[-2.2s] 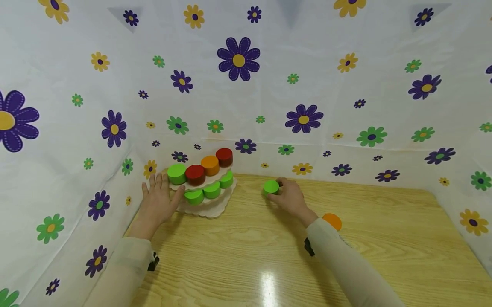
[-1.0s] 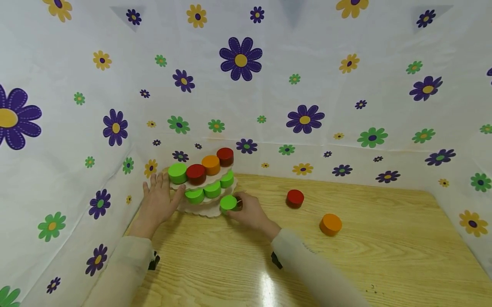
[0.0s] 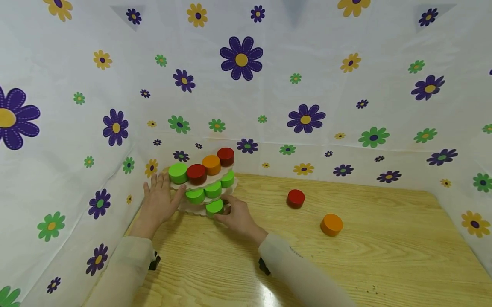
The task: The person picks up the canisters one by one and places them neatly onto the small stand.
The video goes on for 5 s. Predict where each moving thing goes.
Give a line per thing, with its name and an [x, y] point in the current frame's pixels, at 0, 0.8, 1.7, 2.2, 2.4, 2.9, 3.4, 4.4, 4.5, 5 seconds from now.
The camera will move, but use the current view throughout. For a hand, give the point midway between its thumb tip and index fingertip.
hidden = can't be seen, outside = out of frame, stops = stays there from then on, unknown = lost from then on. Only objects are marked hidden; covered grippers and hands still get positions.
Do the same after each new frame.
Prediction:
green round canister: [214, 207] [206, 208] stops
red round canister: [296, 199] [296, 199] [296, 199] [296, 199] [296, 199] [296, 199] [296, 198] [296, 198] [296, 198] [286, 197]
right hand: [219, 206] [213, 207] [215, 206] [250, 192] [269, 186] [291, 186] [297, 191] [297, 198] [296, 197] [287, 196]

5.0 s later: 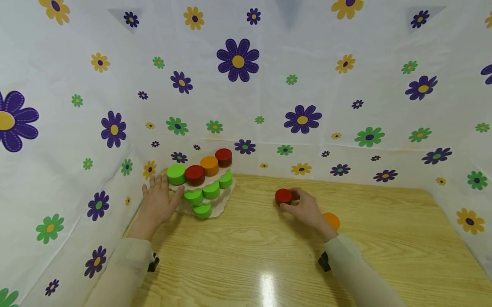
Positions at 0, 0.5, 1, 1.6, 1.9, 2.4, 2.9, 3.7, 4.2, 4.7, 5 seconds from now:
red round canister: [284, 197] [266, 201] [244, 203] [227, 204] [223, 205] [220, 204] stops
right hand: [284, 196] [267, 200] [246, 203] [230, 203] [226, 204] [222, 203] [219, 202] [218, 202] [226, 200] [254, 195] [275, 196]

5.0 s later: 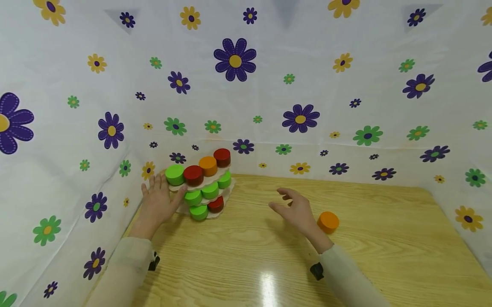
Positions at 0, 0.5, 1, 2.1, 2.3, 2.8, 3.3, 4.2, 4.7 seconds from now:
orange round canister: [328, 222] [328, 222] [328, 222] [328, 222] [324, 219] [301, 211] [274, 205] [241, 197] [234, 193]
right hand: [274, 196] [308, 200] [326, 210] [325, 219] [322, 216] [300, 209] [274, 203] [242, 195] [235, 191]

